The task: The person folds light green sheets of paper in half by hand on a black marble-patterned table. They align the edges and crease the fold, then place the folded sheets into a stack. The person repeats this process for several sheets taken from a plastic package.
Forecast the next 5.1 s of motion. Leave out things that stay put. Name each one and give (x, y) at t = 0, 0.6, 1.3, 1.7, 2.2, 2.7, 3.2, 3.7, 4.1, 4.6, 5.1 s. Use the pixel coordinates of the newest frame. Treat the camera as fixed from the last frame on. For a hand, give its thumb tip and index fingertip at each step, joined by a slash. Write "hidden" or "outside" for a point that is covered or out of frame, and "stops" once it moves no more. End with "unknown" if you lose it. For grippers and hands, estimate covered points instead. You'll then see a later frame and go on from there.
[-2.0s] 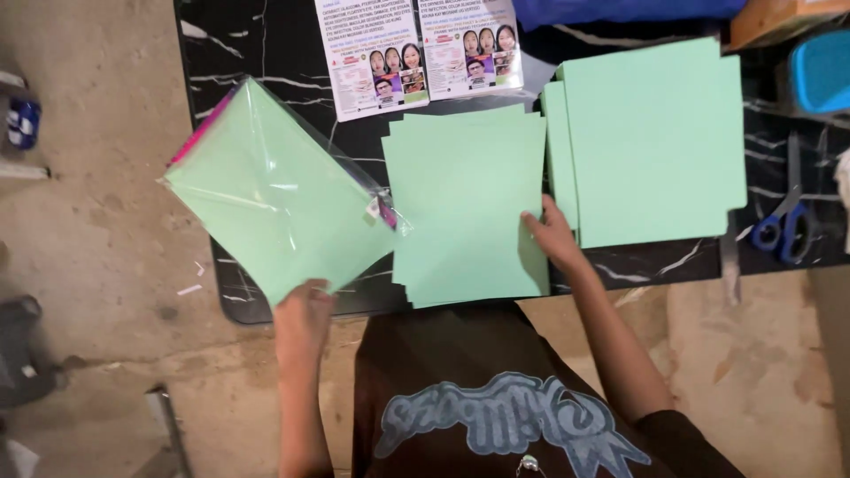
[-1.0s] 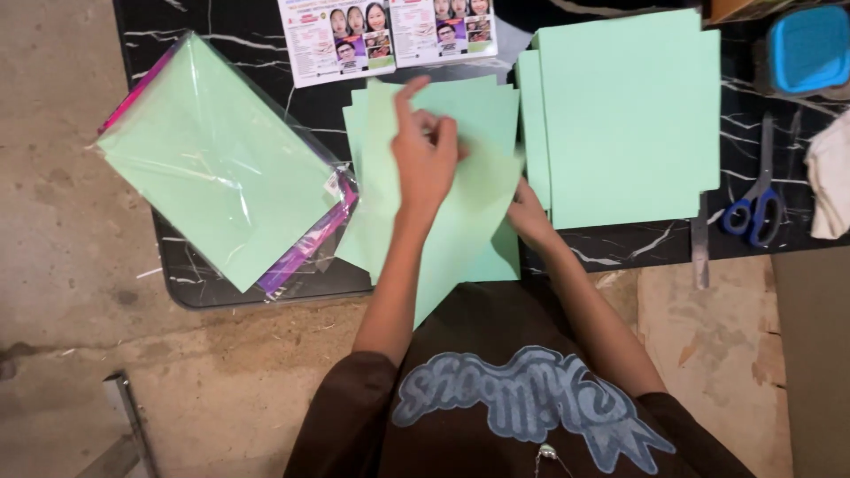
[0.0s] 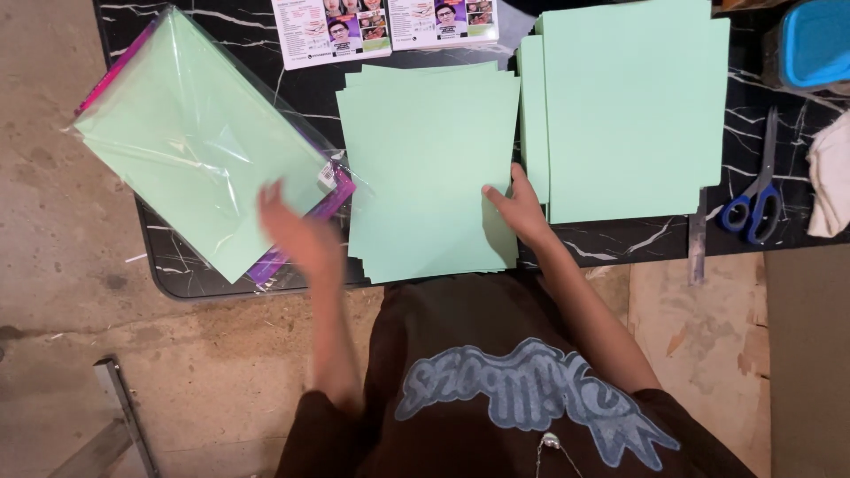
light green paper sheet: hidden (211, 151) (443, 237) (447, 187) (433, 175) (433, 175) (433, 175) hidden hidden hidden hidden
light green paper sheet: hidden hidden hidden hidden hidden (210, 167) (341, 256) (466, 200) (426, 192) (433, 175) (433, 175)
left hand: (308, 218)/(280, 183) (272, 245)/(264, 234) (420, 137)/(369, 124) (399, 109)/(354, 116) (315, 204)/(282, 176) (272, 247)/(244, 224) (397, 239)/(372, 205) (403, 98)/(401, 89) (410, 101)/(407, 111) (297, 249)/(256, 221) (279, 256)/(259, 243)
right hand: (485, 188)/(493, 165) (485, 187)/(493, 164) (486, 191)/(491, 170) (530, 163)/(505, 163) (486, 196)/(490, 171) (484, 195)/(488, 170) (485, 193)/(490, 168) (508, 188)/(505, 179) (504, 181)/(492, 176) (496, 196)/(497, 169) (495, 193)/(494, 168)

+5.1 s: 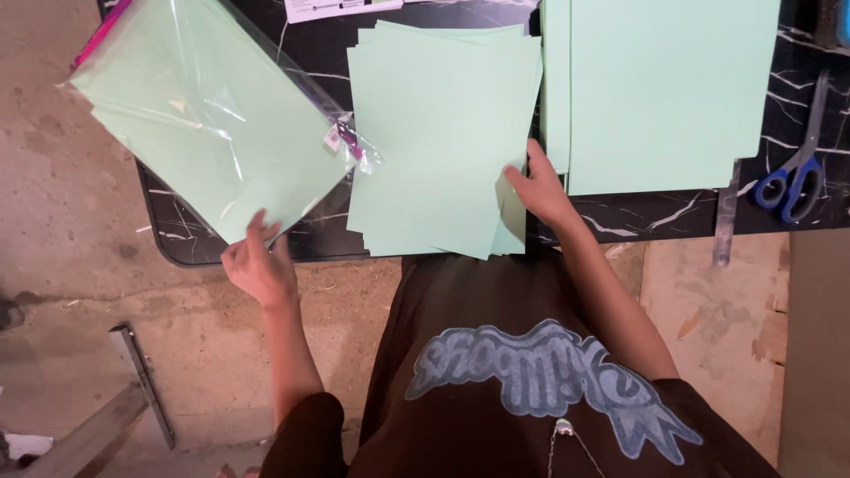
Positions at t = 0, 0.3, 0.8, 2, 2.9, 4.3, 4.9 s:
light green paper sheet: (219, 126) (281, 181) (457, 184) (452, 148) (452, 148) hidden hidden
light green paper sheet: hidden hidden hidden (226, 135) (278, 200) (449, 152) (449, 152)
light green paper sheet: hidden hidden hidden hidden hidden (225, 133) (280, 209)
left hand: (283, 227)/(262, 213) (382, 239)/(372, 244) (438, 79)/(429, 71) (312, 229)/(256, 194) (366, 251)/(365, 257) (283, 229)/(272, 212) (338, 252)/(321, 220)

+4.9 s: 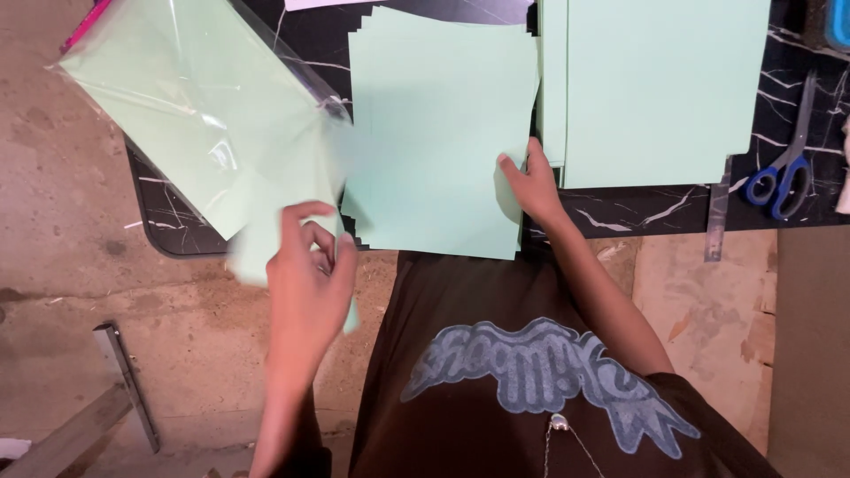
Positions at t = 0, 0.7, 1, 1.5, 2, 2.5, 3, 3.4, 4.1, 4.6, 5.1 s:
light green paper sheet: (279, 199) (437, 167) (451, 150) (451, 150) (451, 150) (451, 150) hidden hidden hidden hidden hidden
light green paper sheet: hidden hidden hidden (206, 104) (223, 125) (385, 224) (442, 151) (451, 149) (451, 149) (451, 149) hidden
light green paper sheet: hidden hidden hidden hidden hidden hidden hidden hidden (216, 114) (293, 203) (451, 173)
left hand: (338, 242)/(322, 209) (460, 76)/(464, 64) (382, 133)/(363, 91) (250, 201)/(224, 174) (280, 219)/(269, 225) (363, 162)/(369, 184) (416, 64)/(441, 80) (263, 211)/(240, 187) (245, 210)/(231, 203) (378, 252)/(371, 217) (447, 76)/(451, 60)
right hand: (502, 157)/(508, 145) (521, 154)/(506, 151) (499, 166)/(509, 149) (497, 165)/(506, 151) (498, 165)/(506, 151) (507, 154)/(509, 155) (509, 157)/(506, 151) (499, 165)/(502, 154) (498, 163)/(501, 152) (500, 160)/(502, 150) (521, 158)/(510, 152)

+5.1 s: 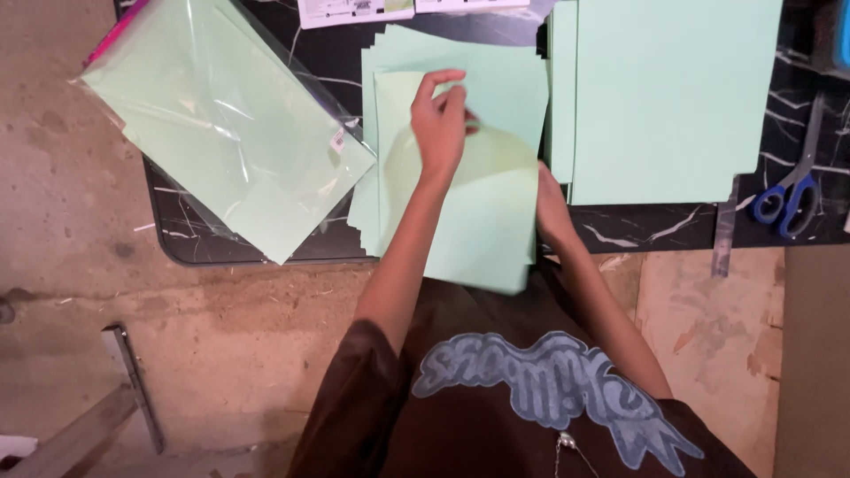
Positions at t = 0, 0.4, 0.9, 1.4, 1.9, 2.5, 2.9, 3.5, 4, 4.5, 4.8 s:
clear plastic paper package: (223, 117) (223, 117) (223, 117) (223, 117) (223, 117) (223, 117) (219, 118) (203, 107) (196, 120) stops
light green paper sheet: (458, 186) (459, 163) (459, 163) (459, 163) hidden hidden hidden hidden hidden hidden hidden
light green paper sheet: hidden hidden (242, 141) (257, 157) (378, 160) (448, 141) (448, 141) (448, 141) (448, 141) (448, 141) hidden
light green paper sheet: hidden hidden hidden hidden hidden hidden hidden hidden (210, 95) (268, 181) (352, 173)
left hand: (457, 90)/(461, 74) (419, 135)/(402, 100) (309, 233)/(272, 209) (332, 244)/(327, 244) (469, 132)/(433, 95) (389, 138)/(380, 117) (273, 194)/(221, 188) (240, 179)/(201, 169) (236, 176)/(220, 173) (344, 253)/(304, 216) (458, 128)/(432, 104)
right hand: (527, 171)/(516, 164) (514, 178)/(518, 165) (509, 180)/(512, 168) (508, 179)/(511, 167) (516, 174)/(516, 165) (512, 174)/(515, 166) (506, 174)/(515, 166) (510, 175)/(510, 168) (511, 175)/(510, 165) (508, 165)/(509, 154) (516, 156)/(511, 148)

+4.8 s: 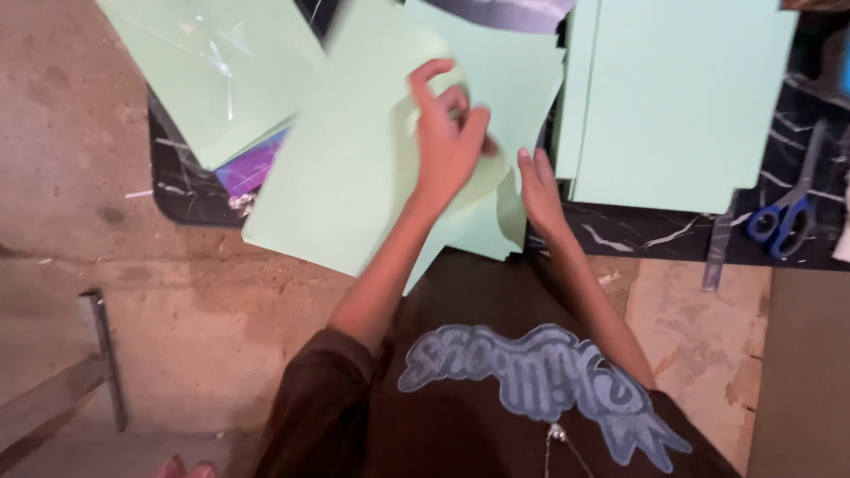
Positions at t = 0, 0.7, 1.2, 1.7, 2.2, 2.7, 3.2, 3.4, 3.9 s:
stack of light green paper: (471, 133) (505, 108) (483, 130) (563, 37) (542, 93) (555, 58) (558, 30) (548, 49) (556, 60)
light green paper sheet: (365, 146) (436, 103) (484, 123) hidden hidden hidden hidden hidden hidden
left hand: (475, 111)/(451, 85) (432, 88)/(382, 68) (467, 103)/(410, 78) (443, 75)/(436, 57) (448, 104)/(417, 26) (463, 73)/(425, 42) (439, 51)/(409, 26) (443, 64)/(378, 25) outside/(429, 14)
right hand: (526, 152)/(522, 146) (538, 110)/(546, 60) (533, 146)/(556, 115) (596, 120)/(616, 85) (594, 118)/(632, 56) (633, 65)/(668, 36) (627, 73)/(681, 30) (635, 86)/(697, 33) (750, 36)/(731, 54)

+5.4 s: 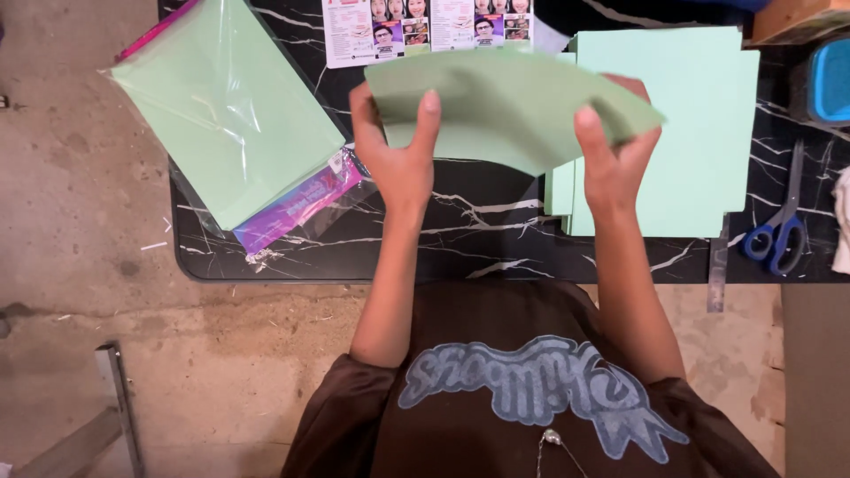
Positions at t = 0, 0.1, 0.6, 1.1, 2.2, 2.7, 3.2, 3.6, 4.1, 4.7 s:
stack of light green paper: (505, 106) (504, 121) (504, 156) (506, 119) (498, 135) (510, 144) (479, 183) (446, 189) (455, 171) (463, 158)
left hand: (429, 95)/(401, 82) (425, 97)/(393, 87) (385, 103)/(403, 113) (458, 124)/(435, 102) (429, 168)/(422, 160) (422, 175)/(421, 168) (358, 211)/(377, 189) (346, 220)/(338, 202) (363, 189)/(356, 182) (335, 168)/(345, 155)
right hand: (587, 110)/(592, 92) (609, 126)/(604, 95) (577, 149)/(594, 113) (574, 154)/(602, 131) (522, 167)/(528, 157) (525, 167)/(531, 156) (579, 156)/(679, 57) (526, 157)/(524, 139) (527, 166)/(531, 149) (545, 163)/(550, 160)

